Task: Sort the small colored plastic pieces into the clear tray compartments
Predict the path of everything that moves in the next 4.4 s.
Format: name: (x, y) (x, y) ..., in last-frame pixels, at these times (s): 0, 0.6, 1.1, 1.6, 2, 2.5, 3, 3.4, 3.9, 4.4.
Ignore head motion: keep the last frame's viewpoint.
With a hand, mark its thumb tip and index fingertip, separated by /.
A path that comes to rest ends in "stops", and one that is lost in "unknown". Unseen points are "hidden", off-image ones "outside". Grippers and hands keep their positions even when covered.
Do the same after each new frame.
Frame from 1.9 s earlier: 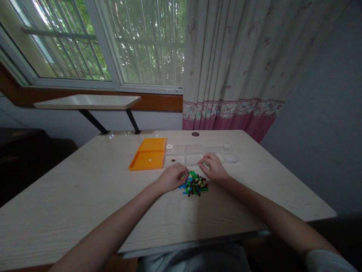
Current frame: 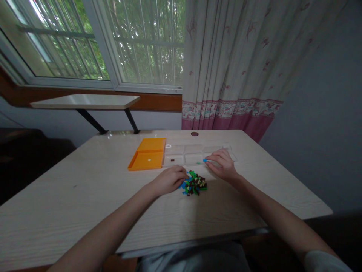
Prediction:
small blue plastic brick: (205, 161) (206, 160) (209, 153) (213, 152) (209, 157) stops
small yellow plastic piece: hidden hidden hidden hidden (188, 171) (191, 172) (191, 173) (204, 160) (207, 158) (228, 154)
left hand: (183, 180)/(189, 181) (183, 179)/(188, 180) (185, 178)/(188, 180) (185, 174)/(188, 174) (186, 170)/(188, 170) (186, 174)/(188, 177) (187, 175)/(189, 176) (176, 179)/(177, 181) (175, 184)/(175, 184) (174, 183)/(175, 185)
right hand: (207, 162)/(205, 160) (208, 161)/(207, 159) (211, 155)/(210, 154) (215, 153)/(215, 153) (210, 157)/(209, 157) (192, 177)/(194, 175) (193, 176)/(194, 175) (205, 162)/(205, 162) (210, 159)/(209, 158) (230, 154)/(230, 156)

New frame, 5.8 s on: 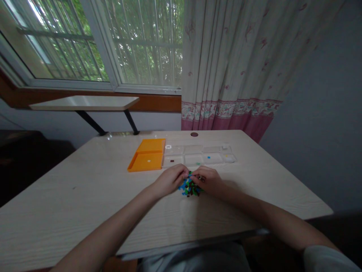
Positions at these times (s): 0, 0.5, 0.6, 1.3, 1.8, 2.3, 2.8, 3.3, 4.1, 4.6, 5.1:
thin blue plastic piece: (189, 174) (194, 172) (197, 167) (206, 157) (209, 152) (212, 156) stops
small green plastic brick: hidden hidden hidden hidden hidden hidden (189, 174) (190, 174) (202, 161) (206, 157) (197, 158)
left hand: (186, 175)/(187, 177) (184, 176)/(185, 177) (181, 176)/(182, 177) (184, 193)/(188, 195) (182, 191)/(185, 191) (184, 177)/(188, 177) (187, 176)/(187, 176) (188, 178)/(188, 178) (180, 178)/(183, 179) (180, 179)/(182, 181) (186, 196)/(185, 192)
right hand: (192, 178)/(192, 178) (197, 173)/(196, 174) (201, 169)/(200, 169) (210, 159)/(208, 159) (213, 155)/(212, 154) (216, 155)/(215, 155) (192, 178)/(191, 174) (192, 180)/(191, 178) (204, 163)/(203, 161) (208, 160)/(206, 157) (206, 157)/(203, 153)

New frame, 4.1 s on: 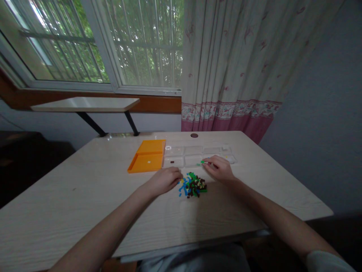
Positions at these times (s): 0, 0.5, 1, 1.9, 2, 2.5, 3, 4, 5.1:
bright blue plastic brick: hidden hidden hidden hidden hidden hidden (191, 178) (209, 157) (217, 151)
left hand: (180, 179)/(183, 180) (181, 180)/(182, 182) (187, 197)/(186, 194) (185, 188)/(186, 189) (185, 187)/(187, 188) (188, 180)/(189, 181) (192, 178)/(184, 176) (189, 191)/(191, 190) (188, 188)/(195, 186)
right hand: (205, 164)/(203, 162) (208, 161)/(206, 158) (206, 158)/(203, 154) (202, 168)/(200, 168) (201, 171)/(198, 171) (197, 179)/(195, 179) (194, 182)/(191, 179) (211, 160)/(209, 157) (219, 154)/(217, 151)

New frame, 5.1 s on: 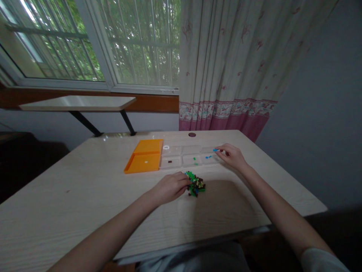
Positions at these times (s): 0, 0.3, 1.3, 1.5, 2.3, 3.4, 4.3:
bright blue plastic brick: (215, 150) (215, 155) (215, 158) stops
long brown plastic piece: hidden hidden hidden (192, 176) (192, 175) (171, 154) (166, 164)
left hand: (186, 187)/(193, 185) (186, 187)/(193, 186) (189, 184)/(192, 185) (190, 179)/(192, 181) (190, 179)/(190, 177) (169, 158)/(171, 155) (180, 173)/(182, 174)
right hand: (217, 153)/(215, 150) (217, 156)/(216, 154) (199, 176)/(196, 177) (196, 181)/(194, 179) (196, 179)/(194, 177) (205, 184)/(202, 185) (202, 184)/(201, 184)

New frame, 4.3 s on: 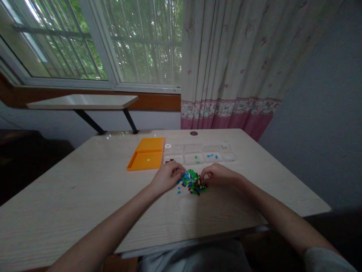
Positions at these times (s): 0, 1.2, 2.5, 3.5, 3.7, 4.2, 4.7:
small cream plastic piece: hidden hidden (176, 161) hidden hidden (144, 158) (144, 158)
left hand: (182, 171)/(184, 172) (191, 177)/(191, 173) (178, 164)/(177, 162) (145, 156)/(142, 156) (152, 153)/(152, 152) (190, 176)/(190, 174) (188, 173)/(188, 171)
right hand: (203, 182)/(202, 182) (194, 174)/(195, 169) (208, 193)/(205, 190) (208, 191)/(206, 188) (204, 183)/(204, 180) (196, 175)/(196, 173) (193, 174)/(192, 170)

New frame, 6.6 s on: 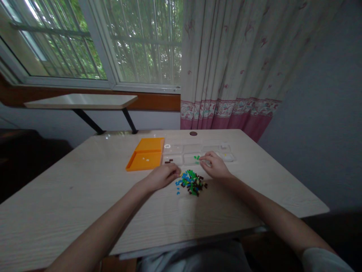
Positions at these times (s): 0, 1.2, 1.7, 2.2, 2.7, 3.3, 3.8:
small yellow plastic piece: hidden (204, 159) (202, 162) (204, 160) (229, 152) (227, 154) (226, 157)
left hand: (180, 174)/(179, 177) (179, 173)/(183, 171) (180, 176)/(183, 176) (181, 177)/(183, 177) (182, 173)/(181, 175) (185, 171)/(186, 175) (189, 175)/(189, 180)
right hand: (201, 162)/(198, 160) (205, 162)/(204, 162) (203, 164)/(202, 163) (207, 162)/(205, 161) (231, 152)/(230, 153) (205, 163)/(202, 162) (192, 178)/(191, 177)

